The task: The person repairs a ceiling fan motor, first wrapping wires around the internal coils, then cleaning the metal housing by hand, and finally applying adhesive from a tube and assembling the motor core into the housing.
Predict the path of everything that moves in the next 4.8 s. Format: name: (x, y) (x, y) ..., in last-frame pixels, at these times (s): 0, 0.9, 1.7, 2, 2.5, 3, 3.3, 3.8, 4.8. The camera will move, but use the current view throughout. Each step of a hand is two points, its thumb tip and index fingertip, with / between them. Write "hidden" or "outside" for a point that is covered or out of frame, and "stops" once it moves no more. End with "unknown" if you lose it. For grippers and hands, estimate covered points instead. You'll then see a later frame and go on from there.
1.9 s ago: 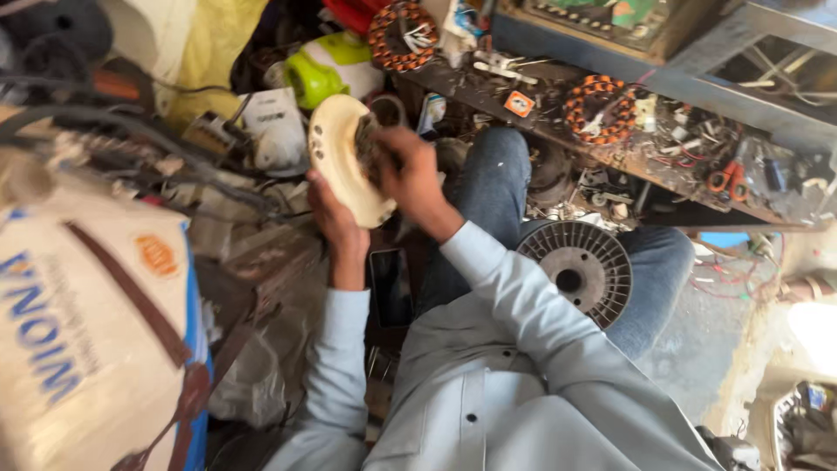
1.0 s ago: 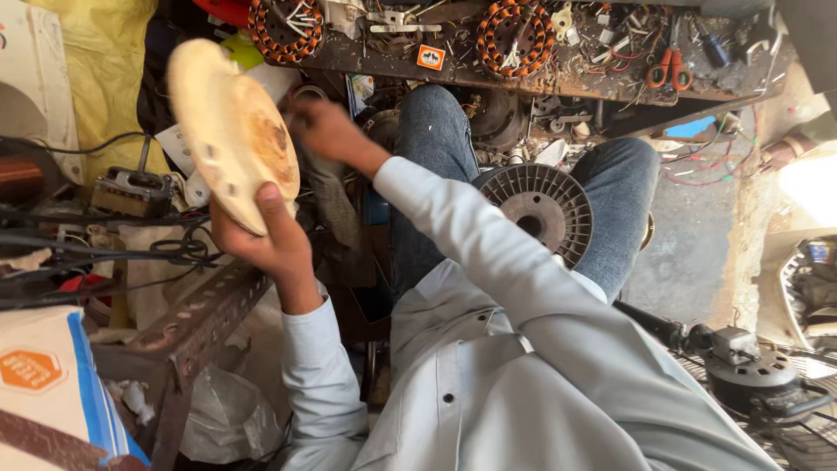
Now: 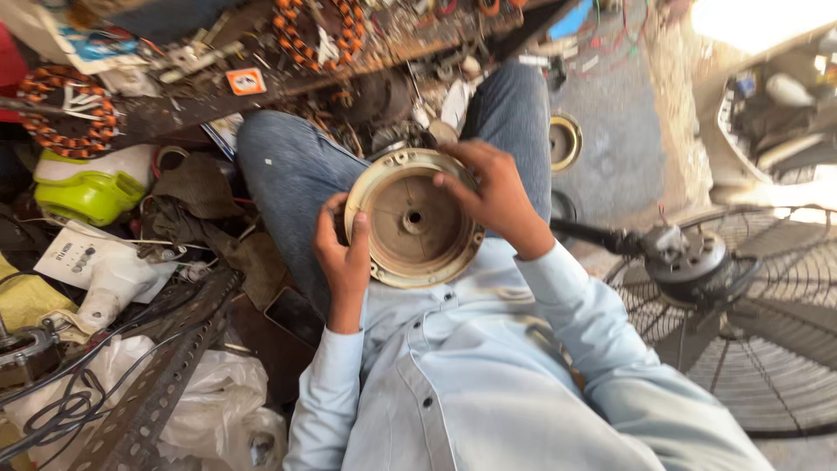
cream round metal motor cover: (413, 218) (386, 182) (383, 194) (389, 203) (396, 201) (396, 223) (394, 218) (374, 220) (374, 220)
copper-wound stator with shaft: hidden hidden hidden outside outside outside outside outside (400, 150)
left hand: (362, 214)/(353, 199) (324, 180)/(314, 167) (311, 179)/(319, 154) (315, 189)/(322, 165) (328, 194)/(332, 171) (331, 211)/(336, 188) (321, 204)/(316, 180) outside (392, 173)/(358, 129)
right hand: (440, 181)/(444, 148) (427, 127)/(416, 113) (420, 152)/(411, 132) (418, 157)/(410, 141) (426, 152)/(413, 138) (409, 108)/(407, 83) outside (493, 128)/(490, 111) (470, 172)/(402, 80)

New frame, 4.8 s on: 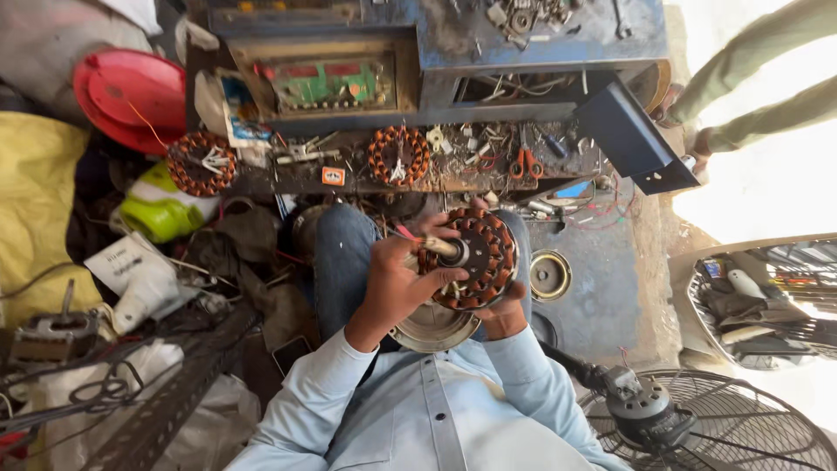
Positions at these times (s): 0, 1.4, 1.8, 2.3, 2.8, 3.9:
copper-wound stator with shaft: (468, 258) (470, 264) (471, 266) (469, 261) (472, 266) (515, 316)
left hand: (465, 274)/(450, 239) (417, 301)/(410, 235) (395, 300)/(412, 248) (418, 298)/(409, 246) (422, 297)/(417, 277) (414, 307)/(430, 301)
right hand: (520, 288)/(477, 209) (498, 311)/(494, 209) (495, 314)/(492, 210) (486, 316)/(490, 209) (477, 317)/(496, 216) (518, 341)/(526, 268)

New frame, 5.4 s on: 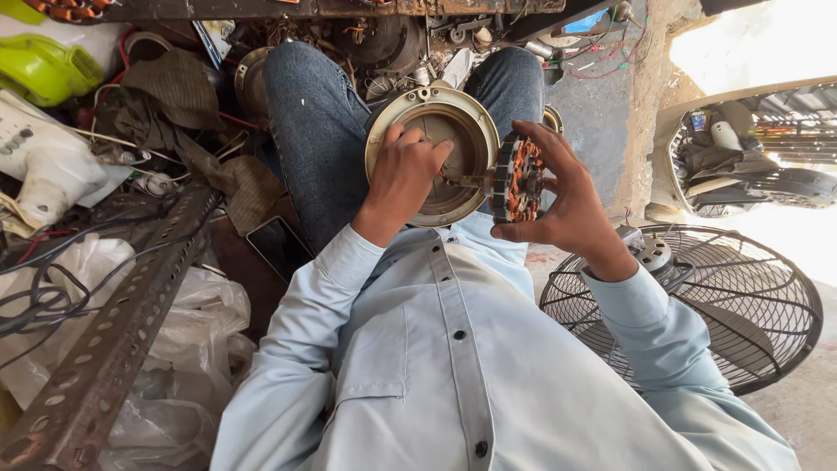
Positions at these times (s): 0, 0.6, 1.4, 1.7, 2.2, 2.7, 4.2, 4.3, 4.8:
cream round metal motor cover: (433, 154) (433, 154) (433, 154) (429, 158) (444, 165) (443, 166) outside outside outside
copper-wound stator with shaft: (515, 178) (520, 171) (516, 172) (514, 161) (510, 165) (497, 181) (566, 200) (558, 204) (532, 191)
left hand: (437, 156)/(450, 144) (421, 165)/(439, 151) (429, 160)/(446, 143) (392, 148)/(393, 122) (409, 153)/(401, 137) (419, 158)/(410, 139) outside outside outside
right hand: (495, 235)/(518, 124) (503, 224)/(524, 115) (502, 226)/(520, 119) (501, 215)/(520, 111) (488, 216)/(518, 115) (473, 233)/(492, 130) (642, 201)/(560, 152) (632, 202)/(548, 158) (595, 183)/(527, 158)

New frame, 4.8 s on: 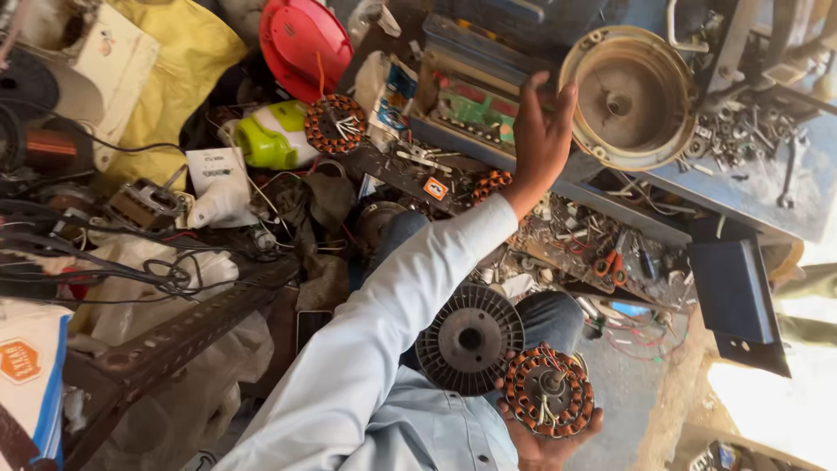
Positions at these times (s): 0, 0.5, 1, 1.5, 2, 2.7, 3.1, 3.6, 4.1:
copper-wound stator with shaft: (548, 390) (506, 346) (497, 331) (477, 311) (475, 321) (471, 317) stops
blue-handled screwdriver: (646, 260) (646, 260) (646, 260) (646, 260) (659, 259) (548, 365) (532, 345) (500, 326) (489, 346)
left hand: (572, 92)/(554, 76) (587, 385)/(580, 338) (499, 295)/(487, 274) (487, 322)/(496, 310) (475, 342)/(484, 299) (468, 329)/(480, 282) (470, 332)/(477, 283) (472, 330)/(474, 298) (473, 330)/(471, 296)
right hand: (603, 412)/(555, 362) (565, 354)/(510, 315) (548, 344)/(494, 308) (584, 310)/(585, 301) (649, 276)/(651, 265) (538, 360)/(547, 369) (517, 339)/(528, 344) (519, 345)/(513, 333) (488, 368)/(494, 339)

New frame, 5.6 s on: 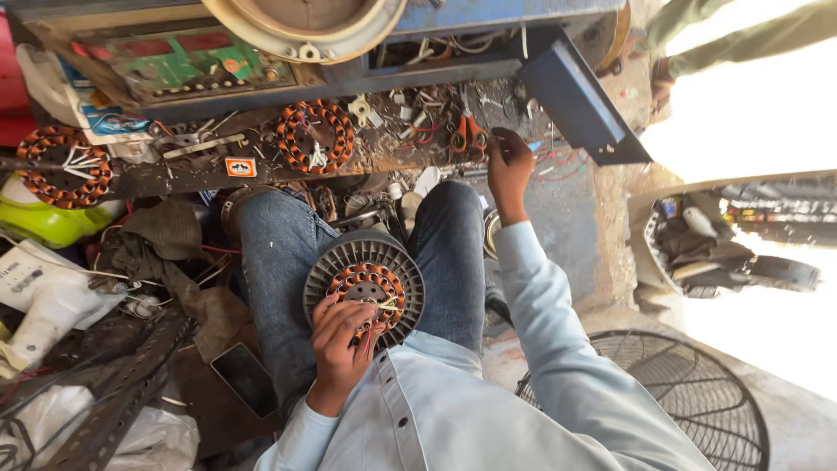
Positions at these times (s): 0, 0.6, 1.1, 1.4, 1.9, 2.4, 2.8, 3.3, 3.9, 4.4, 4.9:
copper-wound stator with shaft: (365, 300) (394, 301) stops
white and blue spouted pouch: (107, 115) (107, 115) (68, 104) (22, 99) (328, 274) (343, 342) (356, 400) (394, 423) (396, 428) (400, 440) (402, 444)
left hand: (383, 320)/(372, 308) (150, 216)/(166, 223) (57, 80)/(34, 82) outside (273, 361)/(272, 362) (322, 358)/(306, 311) (350, 425)/(356, 393) (378, 457)/(383, 436) (387, 456)/(386, 446) (388, 466)/(390, 441) (388, 455)/(382, 441)
right hand: (492, 139)/(494, 130) (499, 181)/(502, 178) (511, 229)/(513, 225) (481, 227)/(484, 221) (419, 289)/(410, 229) (372, 390)/(415, 342) (393, 421)/(385, 407) (388, 429)/(381, 414) (382, 420)/(385, 404) (394, 435)/(386, 424) (394, 446)/(391, 429)

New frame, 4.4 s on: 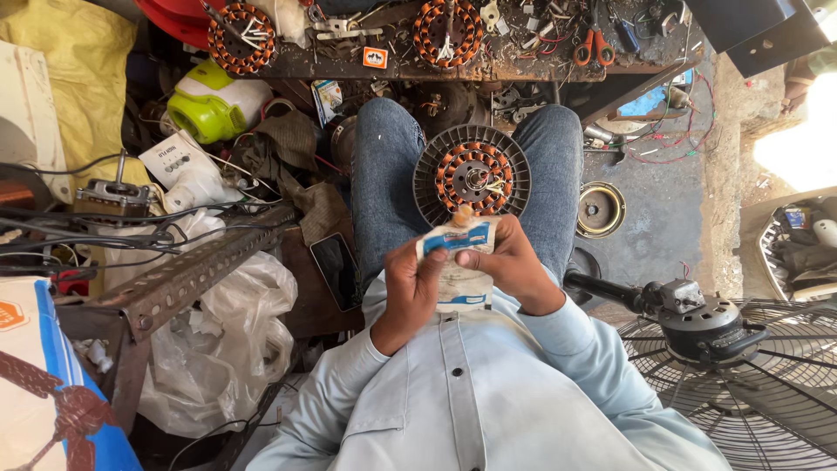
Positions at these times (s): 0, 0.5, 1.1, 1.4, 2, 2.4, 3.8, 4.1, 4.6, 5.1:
white and blue spouted pouch: (460, 262) (462, 262) (464, 269) (468, 269) (469, 273) (457, 267) (267, 44) (295, 42) hidden hidden
left hand: (449, 254)/(453, 249) (450, 246)/(446, 243) (456, 250)/(452, 245) (463, 257)/(456, 248) (465, 261)/(464, 251) (456, 262)/(451, 254) (283, 20)/(276, 28) (272, 24)/(242, 4) (457, 185)/(457, 138) (474, 185)/(467, 142)
right hand: (456, 255)/(450, 245) (456, 256)/(454, 243) (464, 253)/(462, 245) (466, 260)/(475, 242) (463, 263)/(470, 249) (465, 271)/(469, 211) (519, 198)/(531, 153) (484, 222)/(507, 161) (472, 222)/(485, 165) (473, 219)/(485, 167)

